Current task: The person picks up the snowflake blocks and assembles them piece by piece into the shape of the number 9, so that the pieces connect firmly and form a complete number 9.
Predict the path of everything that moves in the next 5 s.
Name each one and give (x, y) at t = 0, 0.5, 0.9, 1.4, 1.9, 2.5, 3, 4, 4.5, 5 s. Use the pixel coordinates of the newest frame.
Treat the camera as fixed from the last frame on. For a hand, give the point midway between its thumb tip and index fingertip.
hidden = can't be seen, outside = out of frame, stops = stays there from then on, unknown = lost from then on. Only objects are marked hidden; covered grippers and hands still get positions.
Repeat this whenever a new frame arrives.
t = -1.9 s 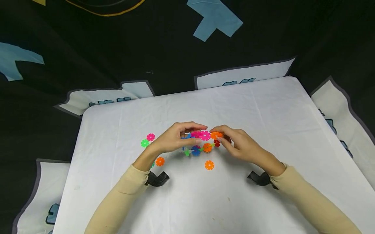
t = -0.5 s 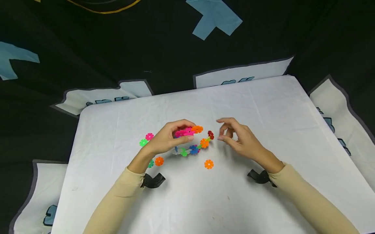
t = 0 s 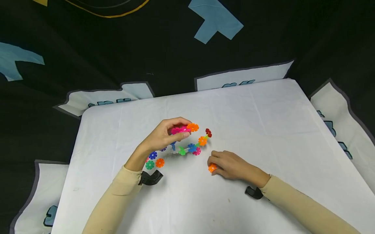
multicolored snowflake block chain: (185, 140) (189, 146) (193, 150) (194, 150) (195, 150) (195, 149) (196, 149) (198, 149) (198, 146) (198, 145)
orange snowflake block: (212, 168) (223, 150) (216, 136) (215, 136) (215, 135) (214, 136) (212, 137) (215, 135) stops
orange snowflake block piece: (193, 127) (195, 132) (202, 135) (204, 135) (203, 134) (204, 134) (205, 135) (205, 134) (206, 133) (208, 133)
left hand: (187, 131) (188, 133) (195, 136) (195, 136) (194, 135) (194, 136) (196, 138) (199, 138) (202, 136) (202, 135)
right hand: (206, 171) (215, 154) (209, 139) (212, 137) (212, 136) (213, 137) (212, 139) (209, 135) stops

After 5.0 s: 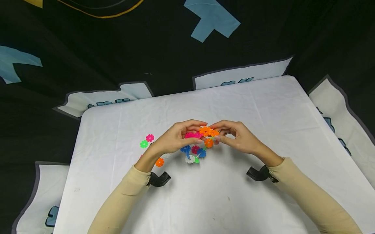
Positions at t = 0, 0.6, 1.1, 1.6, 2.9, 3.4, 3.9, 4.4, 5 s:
orange snowflake block piece: (206, 131) (210, 133) (216, 134) (216, 134) hidden (215, 132) (214, 135) (214, 135) (215, 131)

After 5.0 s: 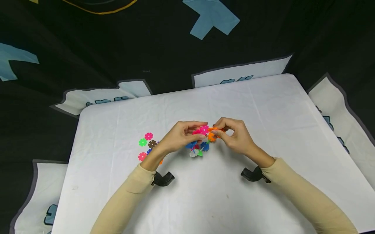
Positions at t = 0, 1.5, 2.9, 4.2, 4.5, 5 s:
multicolored snowflake block chain: (199, 139) (199, 137) (200, 133) (194, 132) (194, 131) (196, 128)
orange snowflake block: hidden (222, 137) (225, 128) (223, 130) stops
orange snowflake block piece: (214, 129) (218, 128) (221, 122) stops
left hand: (201, 131) (193, 132) (195, 132) (191, 121) stops
right hand: (209, 133) (211, 127) stops

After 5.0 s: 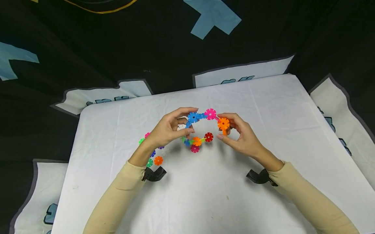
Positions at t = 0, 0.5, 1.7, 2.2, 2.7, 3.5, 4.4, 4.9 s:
multicolored snowflake block chain: (196, 129) (198, 128) (200, 137) (202, 139) (199, 140) (195, 143) (201, 136) (197, 134)
orange snowflake block: (224, 131) (225, 132) (224, 142) (223, 146) (235, 142) (224, 146) (222, 140) (224, 138)
orange snowflake block piece: (223, 124) (225, 122) (222, 132) (221, 135) (234, 131) (220, 136) (220, 130) (223, 127)
left hand: (190, 122) (192, 124) (203, 132) (205, 134) unknown
right hand: (213, 127) (213, 121) (206, 130) (206, 133) (217, 128) (204, 135) (205, 128) (214, 125)

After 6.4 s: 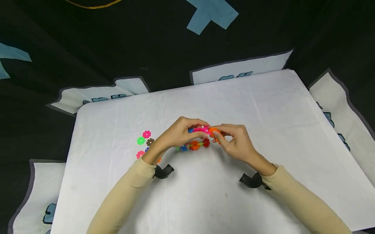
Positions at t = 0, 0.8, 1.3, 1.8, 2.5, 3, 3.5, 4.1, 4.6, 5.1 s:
multicolored snowflake block chain: (197, 137) (179, 132) (195, 138) (197, 138) (197, 138) (197, 138) (195, 136) stops
orange snowflake block: (216, 138) (228, 130) hidden hidden hidden hidden hidden (230, 133) stops
orange snowflake block piece: (213, 131) (232, 126) (219, 130) (219, 130) (221, 129) (221, 129) (223, 125) (222, 130) stops
left hand: (203, 133) (187, 121) (201, 132) (201, 132) (201, 134) (199, 135) (197, 130) (202, 132) stops
right hand: (206, 133) (221, 128) (210, 129) (204, 129) (205, 129) (205, 128) (209, 124) (212, 132) stops

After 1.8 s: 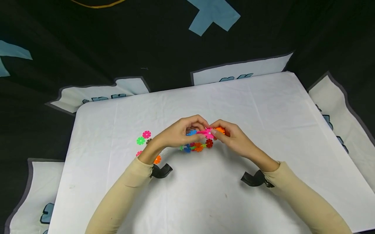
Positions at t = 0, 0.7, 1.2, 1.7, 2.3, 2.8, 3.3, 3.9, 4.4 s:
multicolored snowflake block chain: (197, 139) (198, 139) (198, 139) (196, 137) (196, 136) (196, 136) (195, 136) (200, 137) (188, 132)
orange snowflake block: hidden hidden hidden hidden (231, 134) (230, 135) (229, 134) (229, 132) (210, 126)
orange snowflake block piece: (220, 131) (222, 130) (222, 130) (224, 126) (223, 131) (221, 131) (220, 130) (221, 128) (202, 121)
left hand: (201, 133) (202, 134) (200, 135) (198, 131) (203, 133) (203, 132) (203, 133) (207, 132) (191, 124)
right hand: (205, 130) (206, 129) (205, 129) (210, 125) (213, 133) (213, 132) (211, 131) (212, 129) (214, 118)

